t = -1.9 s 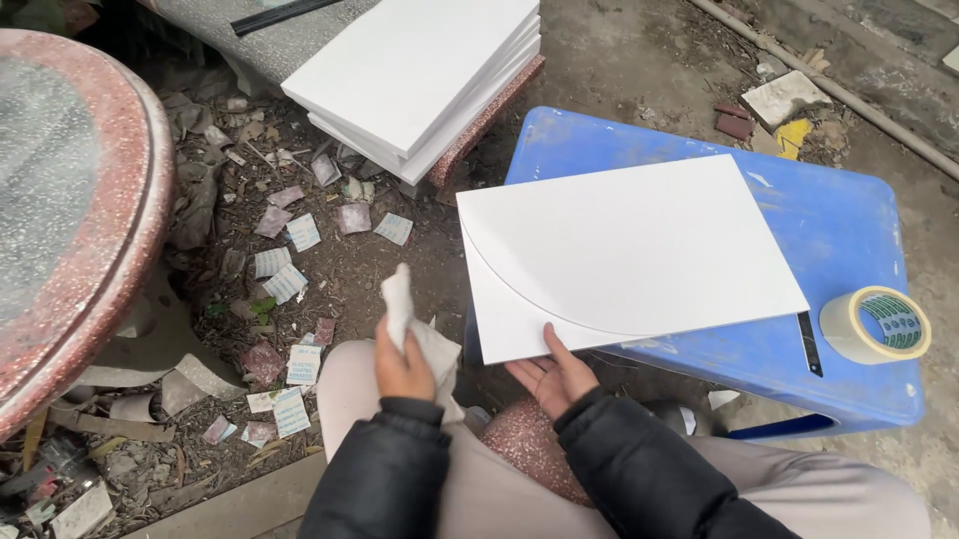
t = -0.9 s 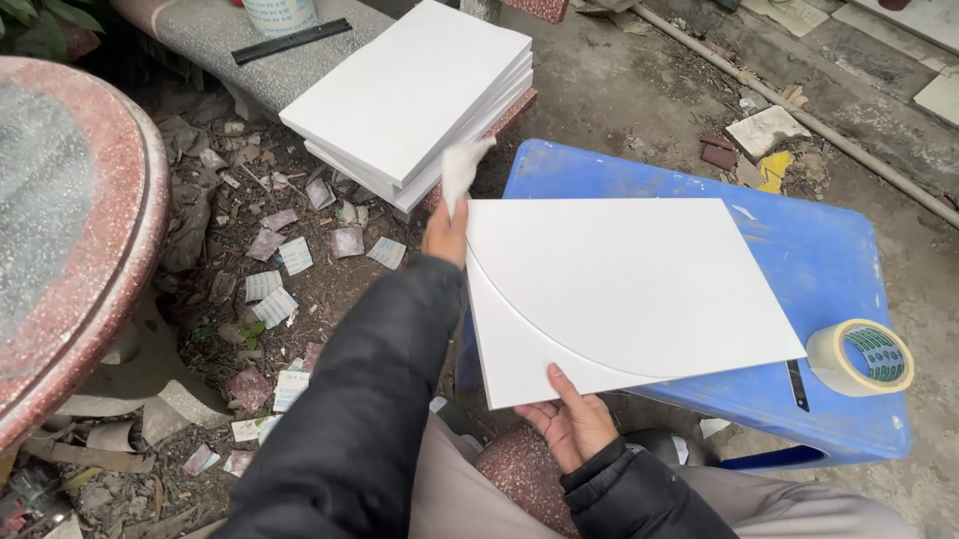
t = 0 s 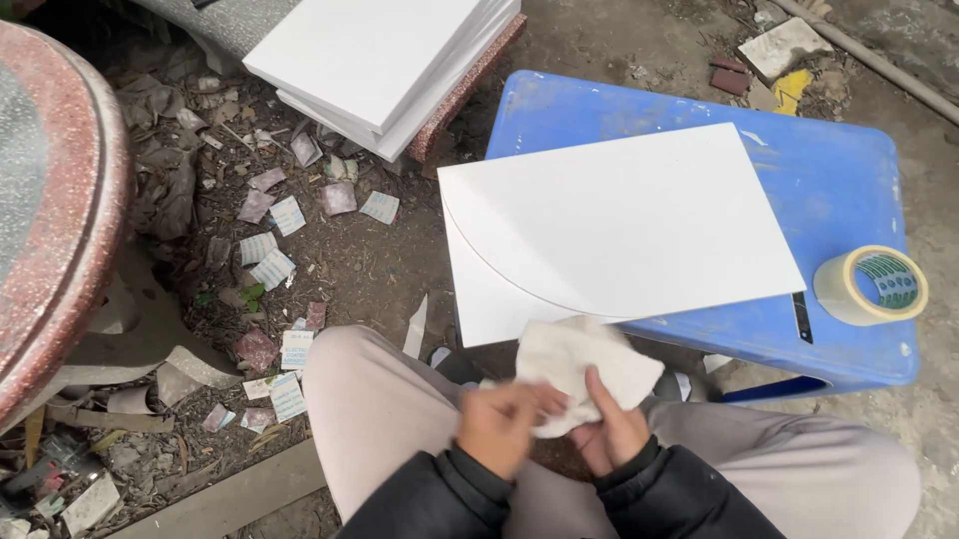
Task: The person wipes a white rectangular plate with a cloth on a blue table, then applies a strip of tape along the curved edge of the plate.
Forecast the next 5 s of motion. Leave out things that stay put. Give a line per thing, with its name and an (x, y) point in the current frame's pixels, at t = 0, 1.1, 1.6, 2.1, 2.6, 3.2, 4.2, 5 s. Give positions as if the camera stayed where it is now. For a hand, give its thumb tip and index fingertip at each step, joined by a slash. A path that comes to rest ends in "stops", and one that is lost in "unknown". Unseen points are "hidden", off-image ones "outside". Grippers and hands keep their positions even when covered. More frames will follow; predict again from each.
white rectangular plate with curved groove: (614, 232) (605, 234) (622, 223) (647, 200) (610, 218) (558, 233) (526, 252) (502, 208)
white wiping cloth: (584, 367) (583, 346) (665, 358) (536, 274) (826, 254) (825, 276) outside (601, 358)
left hand: (530, 385)/(548, 398) (495, 312)/(480, 286) (519, 281)/(518, 260) (562, 275)/(573, 244) (536, 275)/(530, 256) (470, 337)/(472, 322) (406, 333)/(402, 271) (372, 296)/(392, 254)
right hand: (600, 374)/(570, 363) (622, 304)/(568, 299) (650, 361)/(653, 340) (574, 290)/(602, 230) (864, 188)/(864, 221) (831, 252)/(809, 272) outside (592, 387)/(553, 327)

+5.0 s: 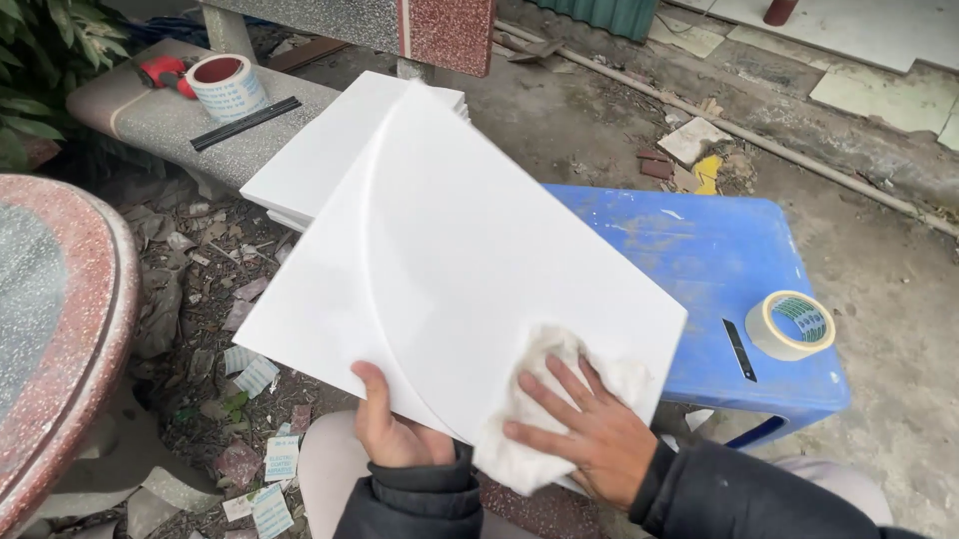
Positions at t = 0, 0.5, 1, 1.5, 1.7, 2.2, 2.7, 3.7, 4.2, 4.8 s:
white rectangular plate with curved groove: (465, 284) (457, 286) (517, 314) (521, 319) (526, 325) (545, 317) (556, 319) stops
white wiping cloth: (562, 404) (659, 337) (752, 252) (730, 234) stops
cream masking tape roll: (790, 325) (790, 325) (790, 325) (790, 325) (790, 325) (790, 325) (790, 325) (681, 353) (590, 463) (583, 473)
left hand: (359, 366)/(374, 332) (383, 351)/(377, 322) (434, 401)/(436, 370) (464, 402)/(471, 391) (470, 399)/(475, 382) (492, 395)/(491, 379) (506, 376)/(515, 391) (545, 441)/(538, 428) (575, 481)/(562, 449) (535, 469)/(541, 468)
right hand: (563, 437)/(520, 382) (660, 300)/(633, 312) (775, 215)/(770, 236) (778, 231)/(804, 232) (780, 253)/(791, 246) (703, 355)/(715, 348) (705, 368)/(722, 357) (674, 384)/(672, 355) (587, 500)/(584, 474) (576, 499)/(582, 477)

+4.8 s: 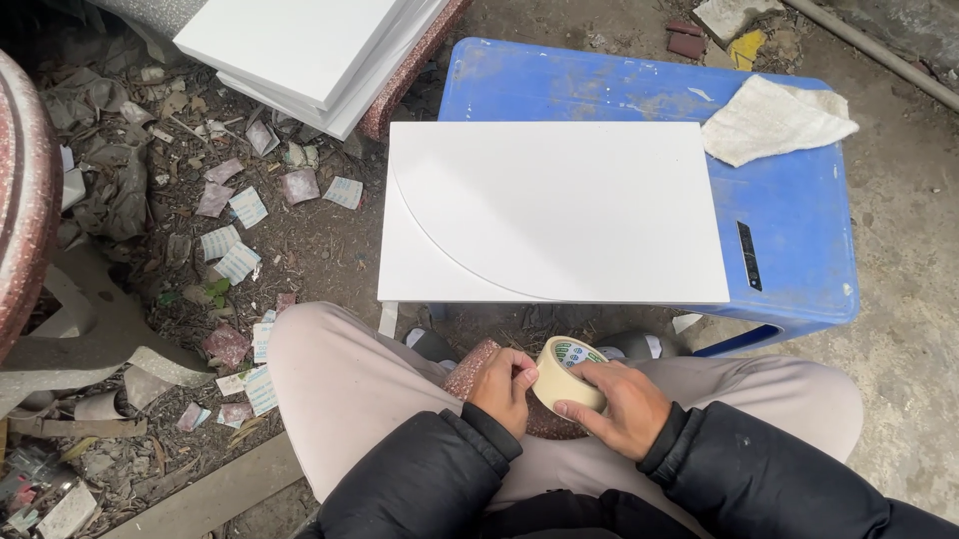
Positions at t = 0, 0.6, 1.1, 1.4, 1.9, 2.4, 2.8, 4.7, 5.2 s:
cream masking tape roll: (569, 376) (597, 371) (603, 373) (603, 373) (602, 375) (598, 376) (602, 374) (535, 282) (543, 287)
small scrap of masking tape: hidden (528, 357) (544, 357) (536, 368) (522, 384) (533, 348) (542, 319) hidden hidden
left hand: (520, 368)/(527, 368) (521, 351)/(511, 330) (541, 363)/(523, 338) (523, 377)/(530, 357) (522, 364)/(520, 341) (533, 372)/(530, 350) (532, 365)/(532, 360) (509, 267)/(502, 275) (517, 264)/(510, 273)
right hand: (559, 399)/(567, 379) (586, 388)/(592, 377) stops

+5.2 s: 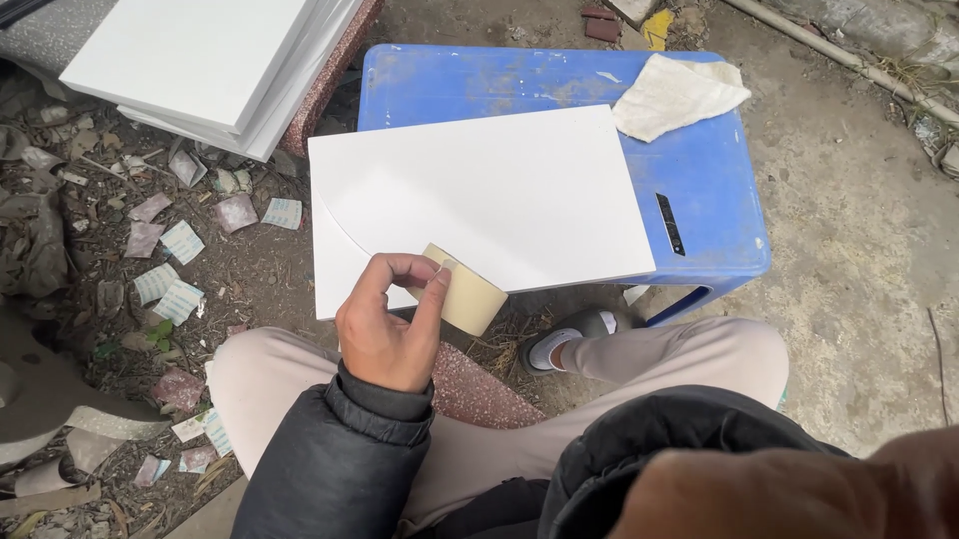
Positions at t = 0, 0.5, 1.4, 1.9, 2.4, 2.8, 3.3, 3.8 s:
cream masking tape roll: (463, 292) (486, 269) (608, 269) (619, 265) (633, 245) (692, 160) (759, 146) (711, 194)
long strip of masking tape: hidden hidden (436, 273) (446, 296) (455, 298) (462, 244) (642, 201) hidden
left hand: (437, 272)/(430, 282) (419, 231)/(398, 237) (288, 259)/(273, 246) (295, 290)/(288, 287) (297, 303)/(289, 300) (345, 278)/(284, 242) (691, 211)/(681, 151) (671, 191)/(679, 187)

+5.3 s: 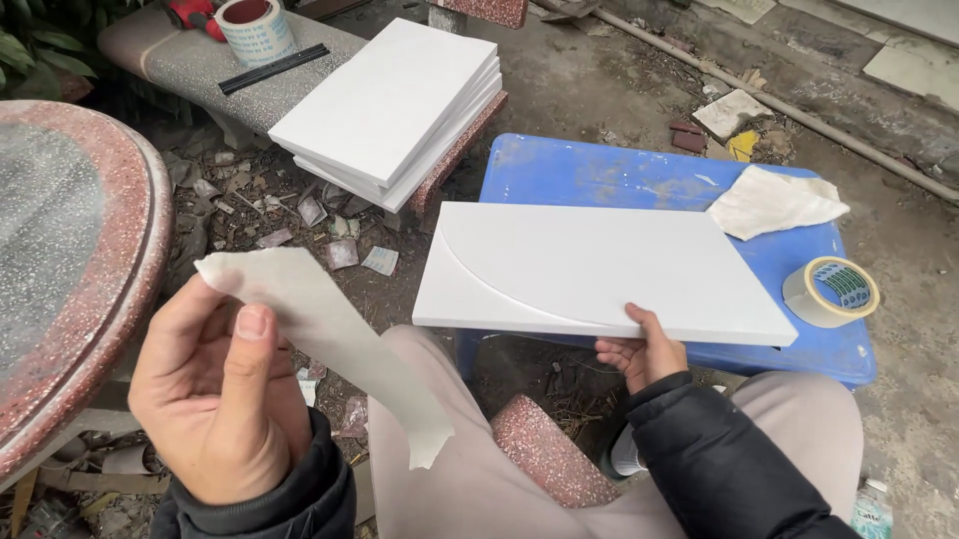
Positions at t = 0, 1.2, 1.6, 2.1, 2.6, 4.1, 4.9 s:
white rectangular plate with curved groove: (592, 273) (623, 296) (618, 286) stops
long strip of masking tape: (342, 337) (477, 357) (521, 357) (518, 394) (573, 393) (547, 361) (546, 359)
left hand: (258, 317)/(217, 271) (406, 304)/(348, 230) (505, 361)/(436, 286) (455, 387)/(397, 322) (458, 372)/(418, 348) (415, 336)/(414, 334) (418, 332)/(411, 326)
right hand: (627, 307)/(616, 319) (656, 328)/(636, 340) (595, 352)/(579, 439) (572, 444)/(572, 438) (624, 396)/(622, 384) (644, 369)/(650, 360) (649, 361)/(652, 358)

